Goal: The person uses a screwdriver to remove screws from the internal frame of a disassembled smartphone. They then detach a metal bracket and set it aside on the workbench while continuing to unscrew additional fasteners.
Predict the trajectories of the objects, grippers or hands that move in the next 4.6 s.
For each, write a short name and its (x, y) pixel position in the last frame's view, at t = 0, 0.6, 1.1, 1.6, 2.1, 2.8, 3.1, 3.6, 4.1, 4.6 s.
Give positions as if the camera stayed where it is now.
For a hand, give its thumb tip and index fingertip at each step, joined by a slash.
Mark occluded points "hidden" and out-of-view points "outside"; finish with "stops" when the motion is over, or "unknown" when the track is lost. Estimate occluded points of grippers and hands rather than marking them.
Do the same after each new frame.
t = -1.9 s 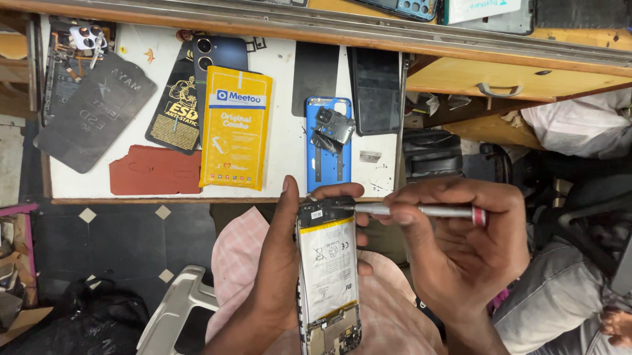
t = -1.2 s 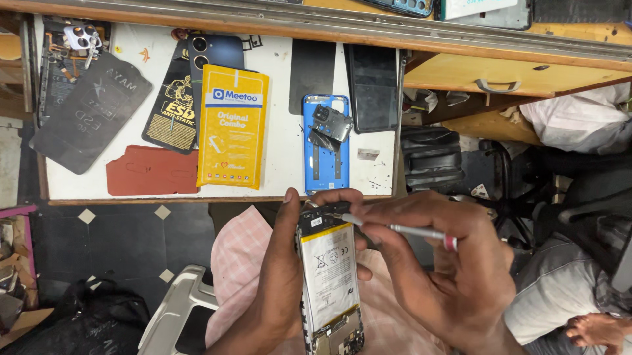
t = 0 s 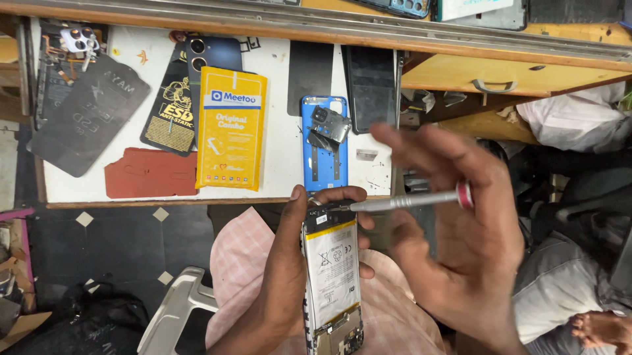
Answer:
silver screwdriver with red cap: (405, 201) (412, 192) (419, 205) (415, 207) (403, 224) (401, 223) (401, 213) (403, 219) (417, 216) (418, 219)
left hand: (293, 190)/(360, 196) (290, 186)/(358, 193) (291, 187)/(359, 192) (290, 186)/(358, 191) (296, 187)/(361, 195) (301, 186)/(361, 198) (300, 185)/(361, 195) (302, 186)/(366, 196) stops
right hand: (394, 207)/(440, 129) (394, 191)/(437, 145) (403, 208)/(449, 164) (398, 210)/(438, 169) (375, 227)/(428, 185) (380, 225)/(408, 202) (377, 223)/(418, 189) (396, 227)/(417, 183) (403, 233)/(431, 185) (394, 223)/(433, 187)

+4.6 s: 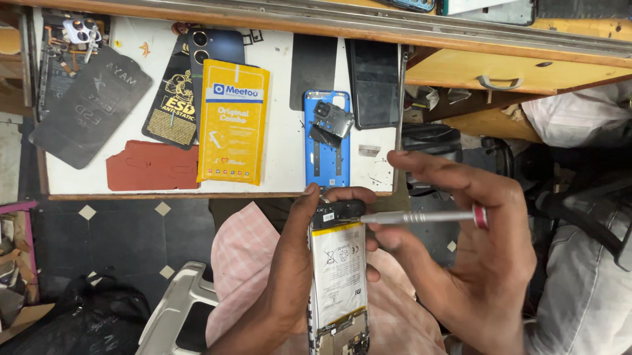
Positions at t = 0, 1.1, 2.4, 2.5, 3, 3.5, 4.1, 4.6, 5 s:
silver screwdriver with red cap: (419, 217) (417, 214) (414, 208) (409, 211) (416, 213) (418, 207) (434, 202) (442, 202) (416, 222)
right hand: (394, 221)/(435, 185) (397, 218)/(436, 185) (382, 207)/(427, 151) (401, 219)/(429, 166) (407, 229)/(435, 174) (394, 210)/(437, 151) (419, 202)/(464, 153) (427, 200)/(474, 153) (395, 220)/(439, 179)

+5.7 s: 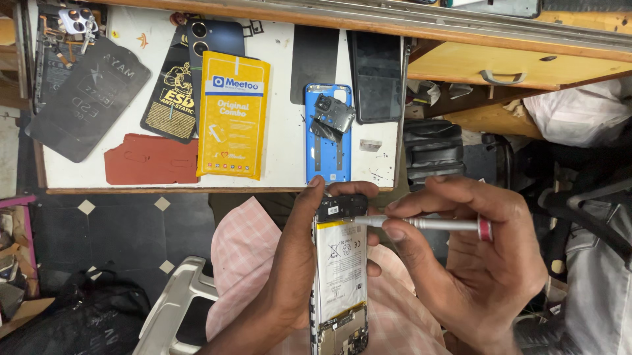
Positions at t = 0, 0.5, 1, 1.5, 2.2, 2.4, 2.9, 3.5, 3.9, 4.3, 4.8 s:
silver screwdriver with red cap: (419, 223) (408, 227) (406, 221) (417, 218) (422, 217) (444, 207) (451, 198) (445, 208) (429, 215) (422, 232) (424, 221)
left hand: (309, 181)/(369, 193) (308, 182)/(366, 192) (305, 181)/(359, 188) (311, 184)/(368, 193) (312, 183)/(371, 195) (308, 182)/(368, 194) (307, 180)/(372, 193) (311, 179)/(375, 193) (306, 178)/(377, 195) (294, 184)/(377, 195) (296, 184)/(379, 198)
right hand: (395, 218)/(441, 182) (379, 222)/(423, 203) (392, 231)/(420, 178) (395, 219)/(440, 166) (405, 209)/(450, 166) (435, 189)/(479, 158) (442, 182)/(488, 147) (438, 189)/(486, 159) (411, 198)/(465, 177) (400, 211)/(449, 211) (410, 216)/(457, 181)

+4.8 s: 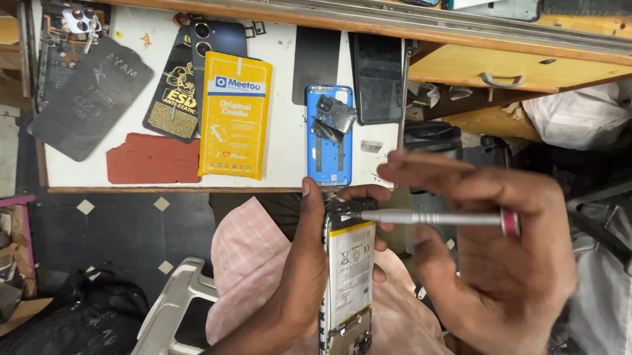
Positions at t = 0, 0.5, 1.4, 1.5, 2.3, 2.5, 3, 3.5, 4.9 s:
silver screwdriver with red cap: (433, 218) (444, 213) (456, 207) (453, 206) (438, 211) (427, 227) (426, 217) (430, 213) (435, 212)
right hand: (418, 213)/(465, 178) (415, 203)/(481, 162) (442, 185)/(501, 151) (442, 185)/(497, 155) (422, 197)/(475, 158) (410, 221)/(460, 192) (402, 206)/(461, 167) (410, 201)/(470, 159) (414, 202)/(478, 160)

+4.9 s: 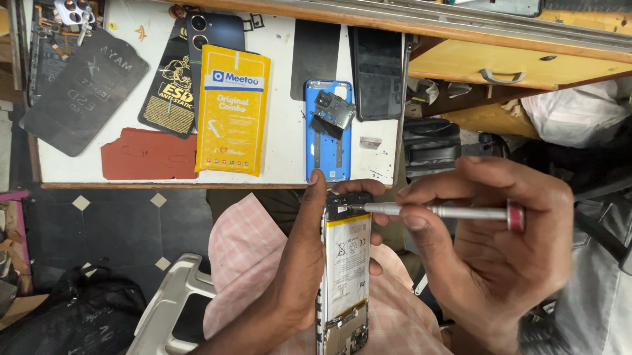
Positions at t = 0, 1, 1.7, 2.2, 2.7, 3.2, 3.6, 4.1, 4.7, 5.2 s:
silver screwdriver with red cap: (434, 211) (427, 211) (407, 217) (411, 203) (420, 206) (419, 207) (432, 207) (465, 209) (463, 209) (498, 253)
left hand: (308, 176)/(378, 193) (309, 178)/(379, 194) (309, 177)/(372, 192) (304, 175)/(367, 190) (302, 175)/(366, 190) (306, 178)/(370, 191) (304, 177)/(368, 189) (301, 174)/(372, 183) (300, 172)/(370, 180) (299, 171)/(382, 181)
right hand: (414, 201)/(478, 158) (406, 199)/(463, 160) (393, 224)/(430, 192) (391, 208)/(433, 165) (401, 199)/(450, 160) (400, 200)/(448, 158) (416, 200)/(468, 159) (454, 193)/(512, 157) (450, 190)/(505, 159) (530, 204)/(545, 166)

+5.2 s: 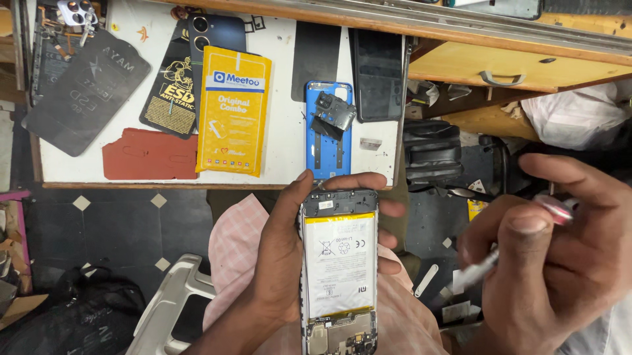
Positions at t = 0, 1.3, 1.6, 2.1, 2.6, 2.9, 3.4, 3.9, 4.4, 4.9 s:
opened smartphone with exposed white battery: (340, 271) (343, 271) (335, 269) (341, 274) (342, 279) (355, 294) (360, 295) (354, 294) (351, 292) (344, 289)
silver screwdriver with red cap: (499, 254) (407, 263) (394, 275) (405, 235) (507, 252) (533, 260) (549, 278) (540, 279) (531, 271) (496, 250)
left hand: (302, 171)/(384, 182) (299, 171)/(362, 184) (284, 167)/(338, 186) (292, 173)/(339, 190) (289, 181)/(380, 177) (308, 198)/(395, 212) (322, 205)/(398, 221) (309, 199)/(395, 217) (307, 194)/(389, 208) (289, 189)/(376, 204)
right hand: (531, 205)/(547, 168) (388, 273)/(412, 264) (363, 297)/(377, 292) (378, 283)/(384, 273) (543, 254)/(576, 232) (571, 258)/(607, 215) (523, 264)/(504, 256) (553, 276)/(505, 263) (533, 238)/(545, 239) (522, 228)/(544, 240)

